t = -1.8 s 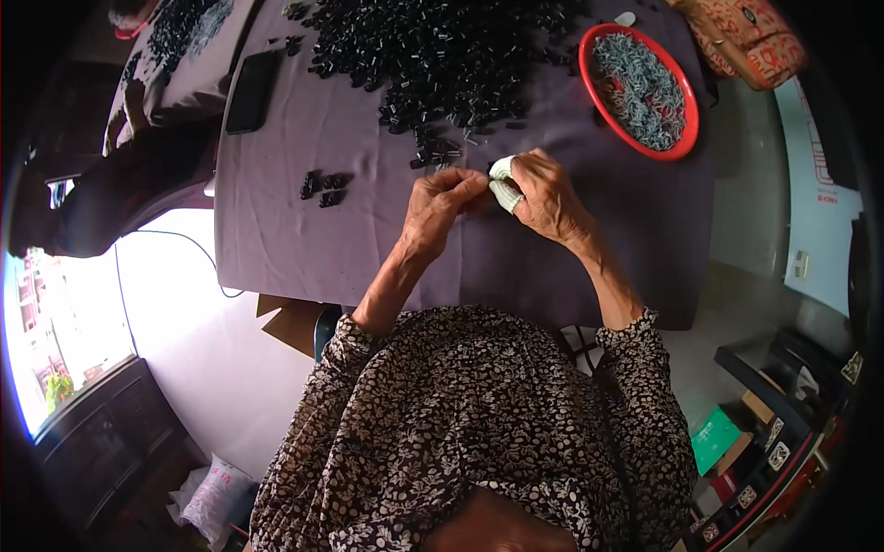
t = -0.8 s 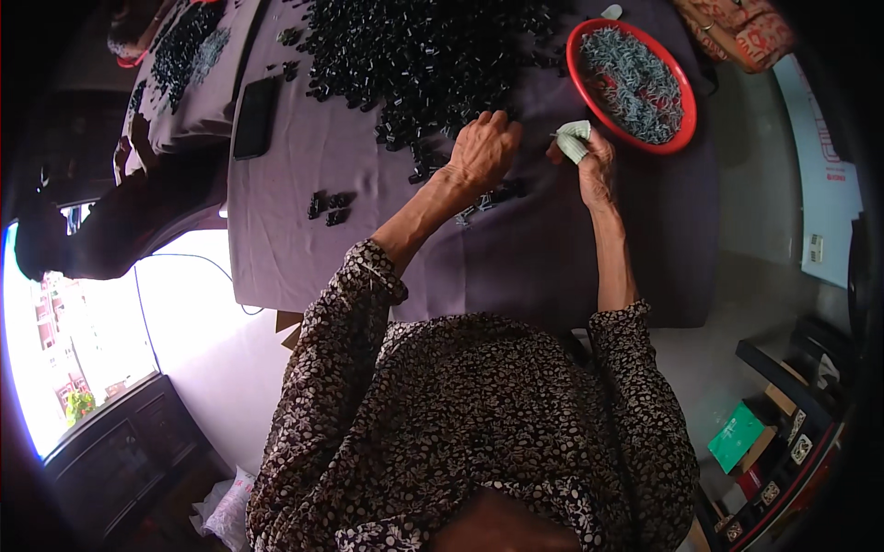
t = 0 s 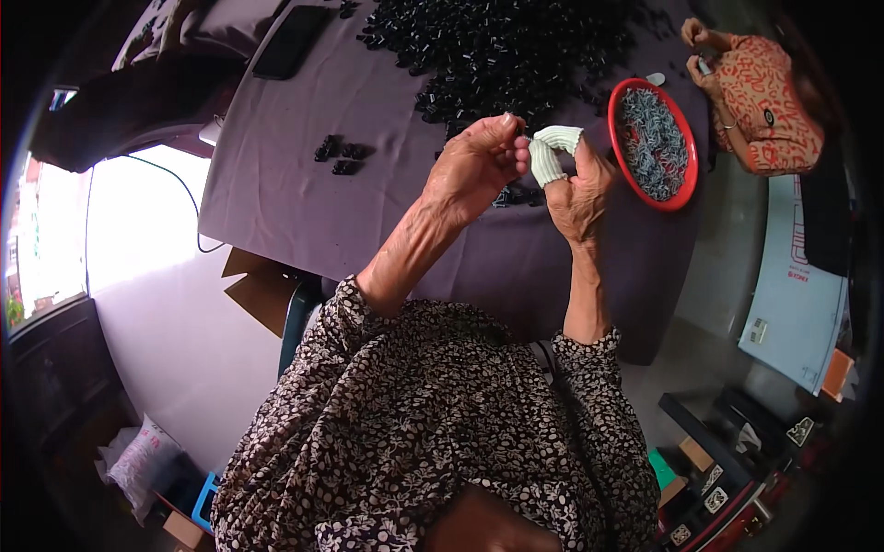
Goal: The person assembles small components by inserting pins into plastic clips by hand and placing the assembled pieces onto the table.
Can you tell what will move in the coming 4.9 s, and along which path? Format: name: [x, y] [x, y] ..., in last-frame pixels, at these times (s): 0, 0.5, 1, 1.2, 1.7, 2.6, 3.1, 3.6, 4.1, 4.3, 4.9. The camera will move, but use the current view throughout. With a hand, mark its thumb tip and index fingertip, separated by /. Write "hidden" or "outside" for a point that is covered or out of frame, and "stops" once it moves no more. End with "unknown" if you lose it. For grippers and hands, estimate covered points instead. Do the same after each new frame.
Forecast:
small black plastic clip: [524, 131] [525, 135] [529, 143] [527, 144] [525, 139] [450, 88] [491, 90] [523, 86] [527, 98] [526, 101] [520, 101]
small black plastic clip piece: hidden hidden hidden hidden hidden hidden [529, 99] [550, 70] [542, 92] [537, 96] [535, 94]
left hand: [504, 116]/[517, 123] [508, 122]/[521, 127] [517, 144]/[524, 142] [522, 152]/[525, 144] [520, 148]/[524, 141] [447, 98]/[450, 91] [486, 98]/[488, 89] [521, 89]/[524, 83] [522, 103]/[525, 93] [520, 109]/[523, 97] [516, 111]/[519, 98]
right hand: [539, 149]/[540, 134] [537, 141]/[544, 134] [551, 148]/[553, 133] [551, 148]/[554, 135] [547, 142]/[545, 127] [476, 148]/[479, 142] [541, 100]/[529, 81] [566, 77]/[555, 49] [582, 102]/[550, 75] [581, 112]/[545, 81] [582, 112]/[548, 81]

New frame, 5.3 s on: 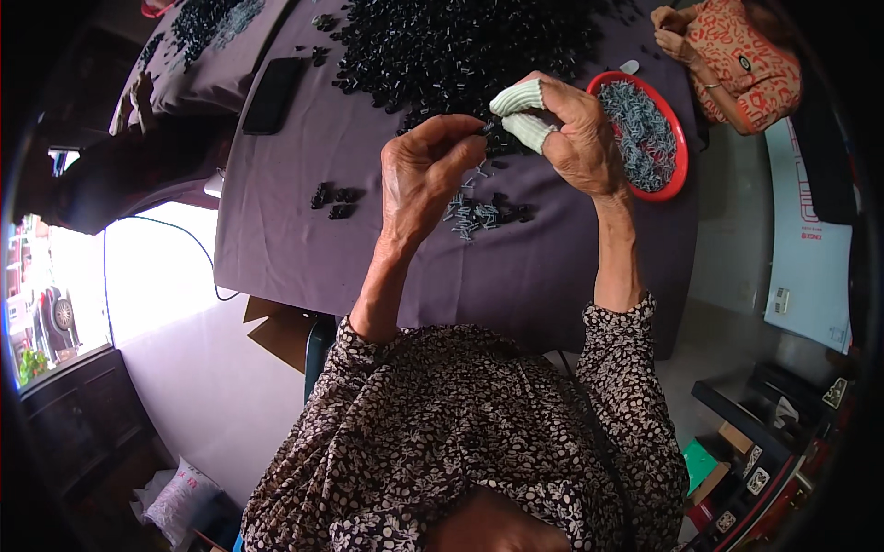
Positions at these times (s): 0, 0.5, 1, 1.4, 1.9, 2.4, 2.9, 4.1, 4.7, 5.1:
small black plastic clip: [486, 128] [487, 133] [490, 143] [493, 147] hidden hidden hidden hidden hidden hidden
small black plastic clip piece: [496, 120] [491, 131] [495, 142] [498, 149] hidden hidden hidden hidden hidden hidden
small black plastic clip: hidden hidden hidden hidden hidden hidden hidden hidden [442, 160] [461, 161]
left hand: [478, 143]/[480, 127] [481, 145]/[479, 128] [484, 139]/[491, 145] [480, 142]/[488, 150] [488, 156]/[495, 161] [501, 203]/[505, 208] [513, 220]/[514, 226] [473, 196]/[477, 188] [434, 163]/[440, 154] [458, 167]/[461, 156]
right hand: [531, 117]/[504, 101] [515, 127]/[505, 115] [501, 137]/[505, 117] [502, 156]/[498, 134] [509, 169]/[506, 154] [507, 209]/[516, 203] [509, 221]/[530, 218] [497, 201]/[488, 189] [494, 181]/[493, 178] [498, 169]/[493, 159]

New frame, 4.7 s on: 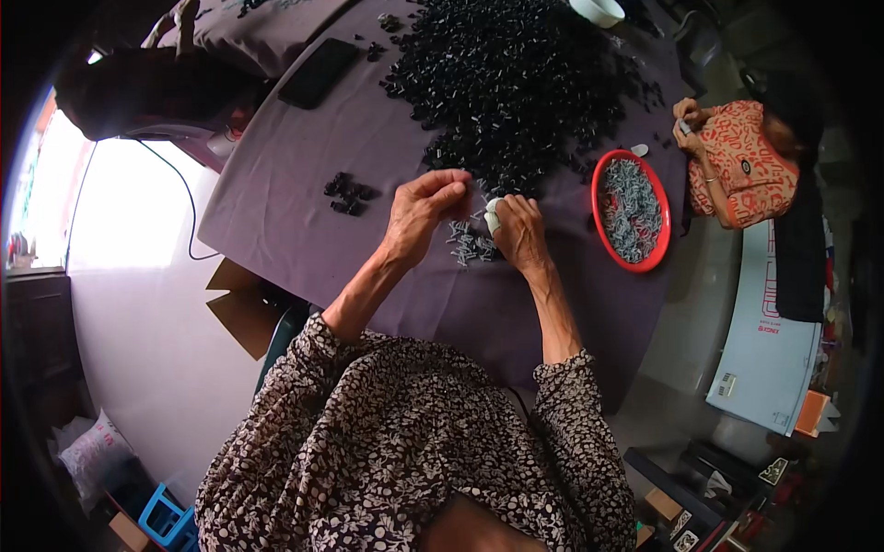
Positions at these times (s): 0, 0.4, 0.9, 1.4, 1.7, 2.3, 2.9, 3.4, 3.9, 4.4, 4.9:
small black plastic clip: [468, 184] [488, 190] [496, 202] [490, 246] [454, 216] [486, 186] [524, 186] [528, 179] [547, 190] stops
small gray pin: hidden [504, 196] [502, 200] [494, 245] [459, 214] [492, 184] hidden hidden hidden hidden hidden
small black plastic clip piece: hidden hidden hidden hidden hidden [512, 184] [529, 190] [543, 187] [559, 185] [557, 189] [549, 191]
left hand: [461, 184]/[467, 178] [484, 194]/[488, 186] [491, 208]/[496, 199] [481, 252]/[487, 244] [448, 222]/[451, 216] [479, 190]/[483, 185] [518, 186]/[521, 178] [521, 186]/[526, 176] [543, 196]/[544, 186] stops
right hand: [500, 218]/[501, 214] [515, 207]/[513, 197] [514, 209]/[506, 188] [506, 237]/[505, 213] [476, 188]/[472, 180] [520, 190]/[516, 170] [544, 210]/[539, 184] [544, 197]/[545, 181] [571, 192]/[565, 174] [572, 193]/[564, 177] [560, 199]/[556, 186]

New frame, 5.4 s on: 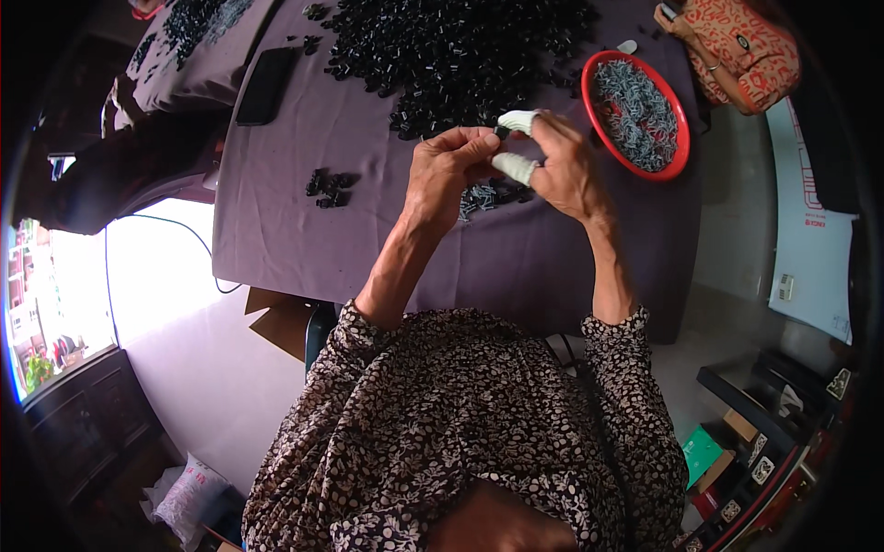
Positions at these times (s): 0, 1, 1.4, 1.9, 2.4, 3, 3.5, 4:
left hand: [490, 134]/[497, 138] [501, 211]/[503, 216] [505, 221]/[506, 225] [333, 191]/[325, 187] [352, 178]/[344, 170] [428, 151]/[424, 145] [439, 153]/[445, 148] [453, 161]/[456, 154]
right hand: [509, 151]/[509, 121] [504, 212]/[517, 209] [522, 217]/[520, 214] [477, 140]/[468, 137] [453, 135]/[454, 137] [516, 165]/[506, 157] [478, 151]/[463, 124] [476, 156]/[466, 132]

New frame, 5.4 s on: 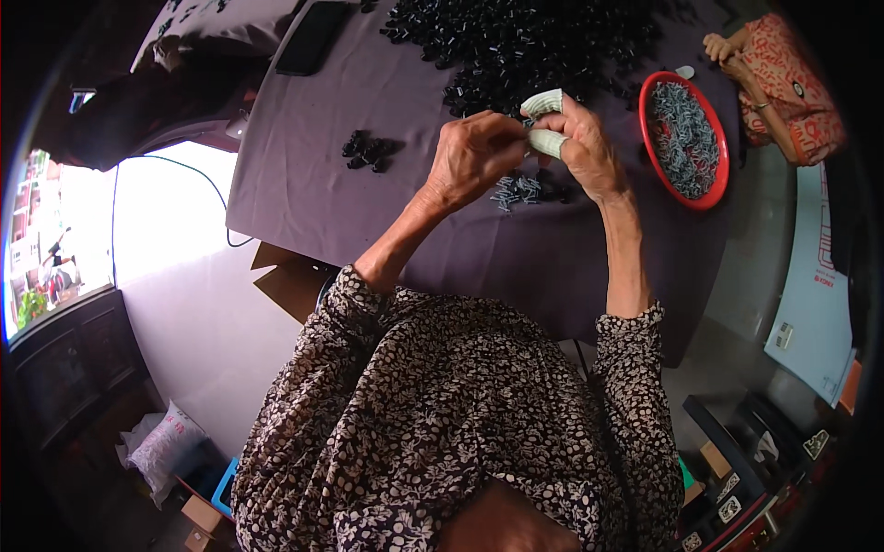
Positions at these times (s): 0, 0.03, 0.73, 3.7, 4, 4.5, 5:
left hand: [517, 147]/[521, 135] [516, 147]/[520, 135] [521, 151]/[522, 141] [433, 150]/[433, 148] [433, 148]/[437, 144] [433, 143]/[434, 140] [420, 154]/[422, 155]
right hand: [542, 140]/[523, 112] [542, 141]/[524, 112] [542, 139]/[524, 115] [670, 92]/[653, 48] [701, 118]/[684, 77] [647, 138]/[626, 103] [703, 148]/[687, 112]

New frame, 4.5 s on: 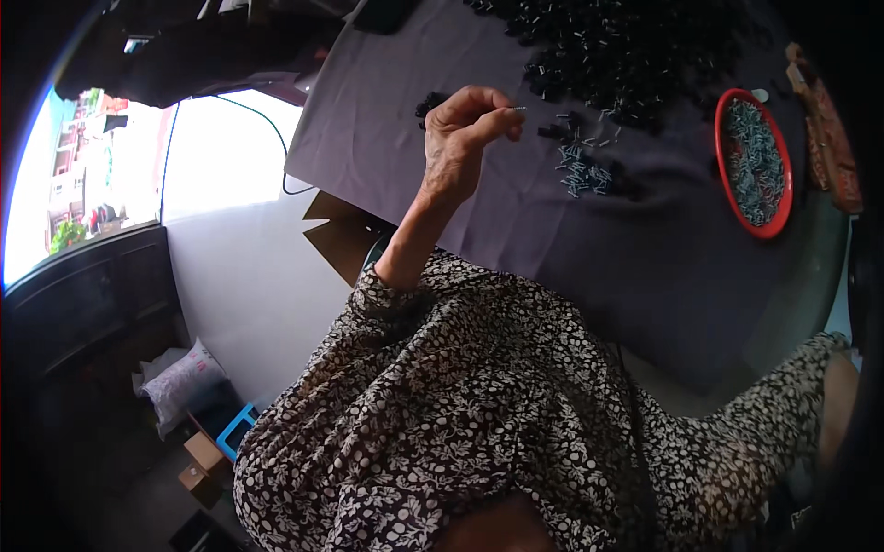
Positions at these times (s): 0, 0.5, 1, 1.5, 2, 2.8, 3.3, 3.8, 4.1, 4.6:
small black plastic clip: hidden hidden hidden hidden [580, 129] [580, 140] [563, 158] [537, 128] [549, 122] [619, 129]
small gray pin: [521, 109] [507, 122] [520, 105] [568, 115] [579, 125] hidden hidden hidden hidden hidden
small black plastic clip piece: hidden hidden hidden hidden hidden hidden hidden hidden [584, 119] [638, 128]
left hand: [511, 116]/[512, 113] [496, 125]/[497, 126] [508, 108]/[511, 110] [560, 116]/[564, 114] [573, 132]/[579, 119] [575, 146]/[579, 138] [560, 162]/[563, 161] [527, 130]/[531, 130] [541, 123]/[544, 124] [609, 131]/[612, 127]
right hand: [722, 146]/[704, 108] [771, 168]/[759, 130] [810, 179]/[791, 139] [606, 130]/[582, 99] [620, 139]/[601, 109] [611, 155]/[594, 128] [608, 122]/[591, 106] [579, 127]/[573, 120] [588, 129]/[585, 117] [645, 140]/[641, 115]

